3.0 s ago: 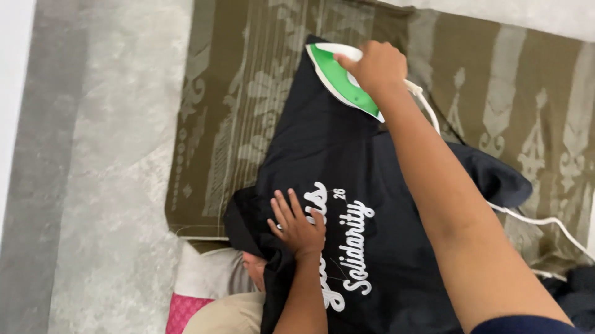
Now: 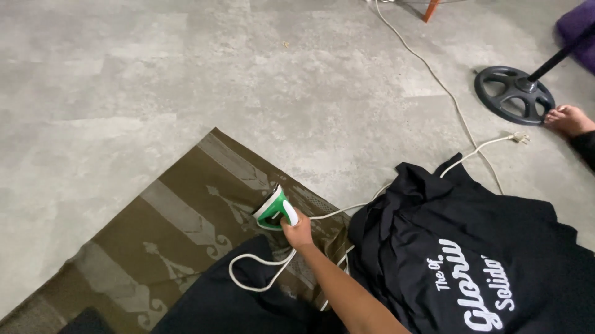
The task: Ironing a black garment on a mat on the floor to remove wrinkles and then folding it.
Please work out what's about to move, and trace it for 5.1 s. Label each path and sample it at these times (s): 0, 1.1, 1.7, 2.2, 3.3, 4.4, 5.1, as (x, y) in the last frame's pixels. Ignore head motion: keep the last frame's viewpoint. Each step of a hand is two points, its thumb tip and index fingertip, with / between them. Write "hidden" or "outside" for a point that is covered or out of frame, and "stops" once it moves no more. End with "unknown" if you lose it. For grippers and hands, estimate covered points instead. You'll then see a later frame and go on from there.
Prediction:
black button-up shirt with white lettering: (232, 302) outside outside outside outside (143, 308) outside
left hand: outside/(202, 320) outside outside outside outside outside outside
right hand: (285, 221)/(287, 218) outside outside outside outside outside outside

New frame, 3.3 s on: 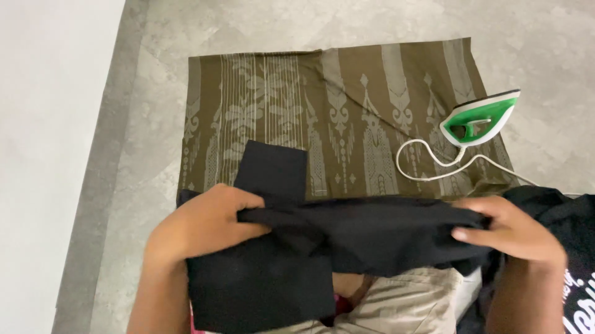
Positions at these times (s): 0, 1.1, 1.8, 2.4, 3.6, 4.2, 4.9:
black button-up shirt with white lettering: (339, 237) (336, 103) (327, 106) (334, 106) stops
left hand: (270, 228)/(259, 237) (254, 117)/(236, 113) (248, 154)/(240, 158) (244, 163)/(232, 160) (330, 156)/(326, 152) (330, 155)/(327, 150) (205, 153)/(208, 161)
right hand: (450, 233)/(449, 230) (339, 131)/(341, 124) (300, 173)/(306, 172) (333, 180)/(336, 175) (410, 126)/(412, 128) (445, 105)/(445, 104) (290, 165)/(284, 155)

